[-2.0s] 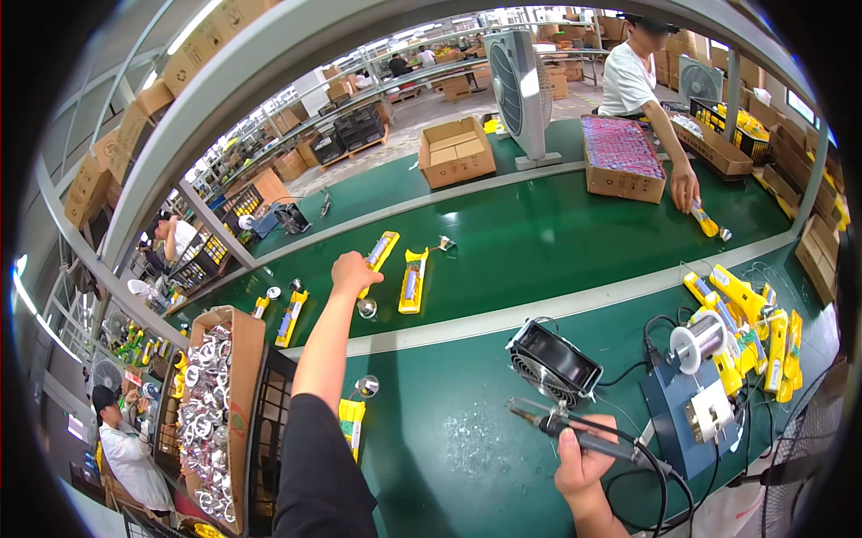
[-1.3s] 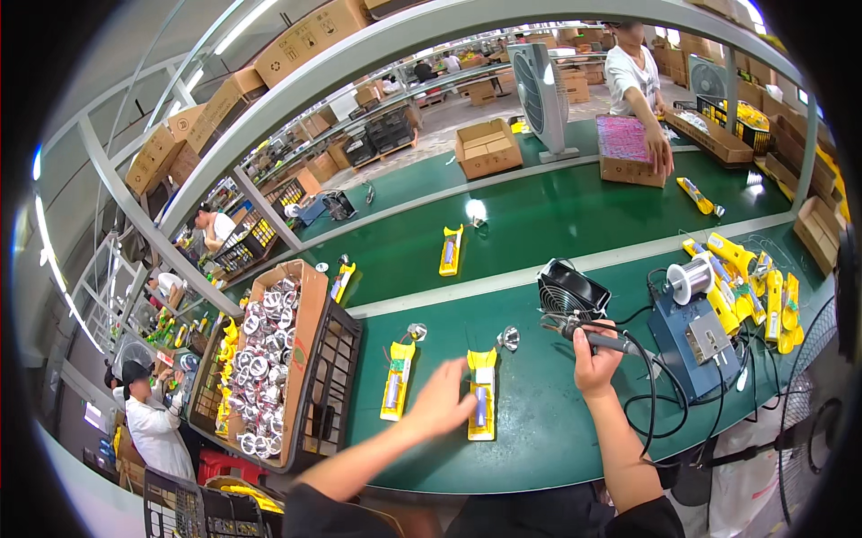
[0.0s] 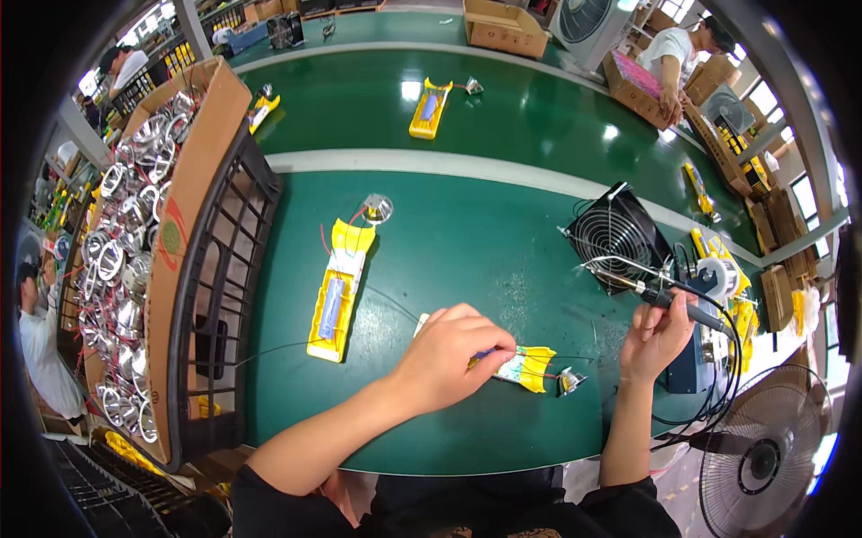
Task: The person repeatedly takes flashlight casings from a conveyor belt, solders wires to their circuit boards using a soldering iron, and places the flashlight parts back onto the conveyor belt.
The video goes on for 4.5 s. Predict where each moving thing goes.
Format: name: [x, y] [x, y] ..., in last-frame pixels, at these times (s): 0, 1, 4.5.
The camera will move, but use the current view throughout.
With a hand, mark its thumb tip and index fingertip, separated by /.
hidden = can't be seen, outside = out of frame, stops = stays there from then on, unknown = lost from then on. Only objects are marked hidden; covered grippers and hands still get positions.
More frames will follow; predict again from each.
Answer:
soldering iron with solder feed tube: [665, 301] [610, 340] hidden
left hand: [505, 358]/[501, 353] [492, 366]/[489, 362] [489, 366]/[490, 361]
right hand: [684, 293]/[676, 291] [613, 336]/[618, 326] unknown

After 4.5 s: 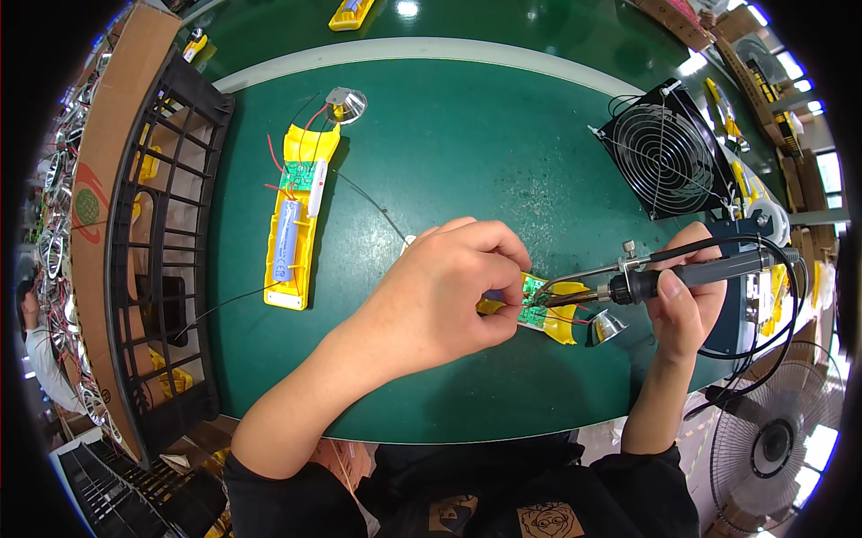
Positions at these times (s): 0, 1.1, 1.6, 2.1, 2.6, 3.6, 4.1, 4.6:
yellow flashlight casing with battery, circuit board and reflector: [512, 300] [495, 289] [495, 289] [511, 301] [520, 298] [526, 302] stops
soldering iron with solder feed tube: hidden [703, 263] [707, 254] [723, 249] [694, 280] [656, 293] stops
left hand: [502, 307]/[502, 302] [437, 208]/[417, 233] [436, 185]/[438, 175] [527, 291]/[531, 281] [505, 314]/[510, 309] [490, 312]/[506, 307] stops

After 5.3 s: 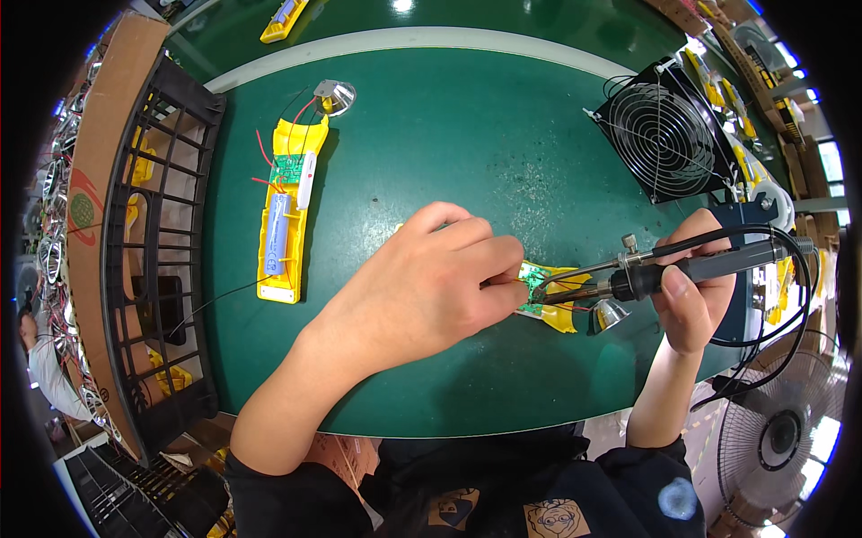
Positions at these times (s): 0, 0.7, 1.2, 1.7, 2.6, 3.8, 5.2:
yellow flashlight casing with battery, circuit board and reflector: [525, 289] [525, 290] [524, 288] [510, 285] stops
soldering iron with solder feed tube: [656, 277] [655, 277] [669, 272] [692, 247] [688, 226] [648, 274] [672, 270]
left hand: [487, 299]/[506, 294] [487, 300]/[503, 295] [489, 299]/[501, 296] [483, 300]/[487, 279] [485, 290]/[488, 284] [491, 296]/[497, 288] [489, 295]/[497, 288]
right hand: [668, 277]/[672, 254] [666, 278]/[667, 255] [688, 274]/[684, 247] [713, 242]/[706, 221] [710, 214]/[699, 204] [657, 273]/[676, 248] [688, 267]/[686, 246]

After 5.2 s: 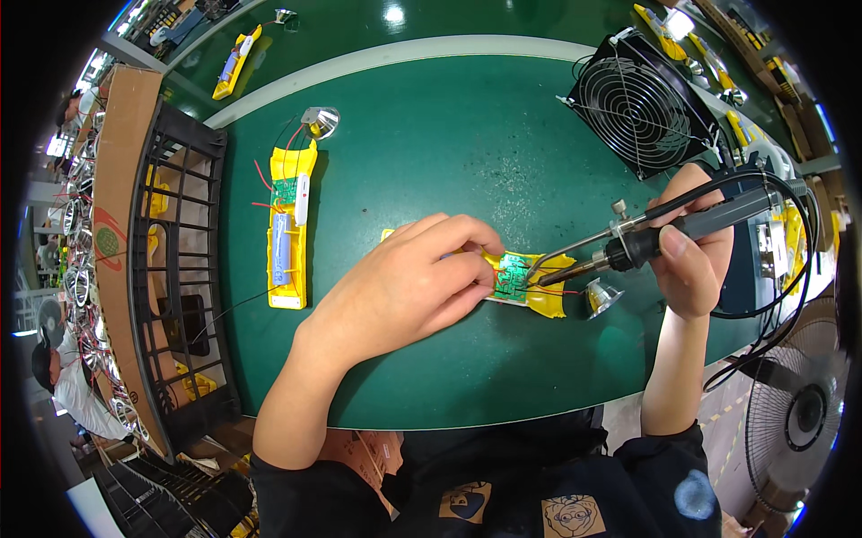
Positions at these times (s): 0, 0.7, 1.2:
soldering iron with solder feed tube: [651, 242] [645, 228] [659, 210]
right hand: [666, 236]/[664, 215] [662, 220]/[656, 202] [679, 200]/[671, 183]

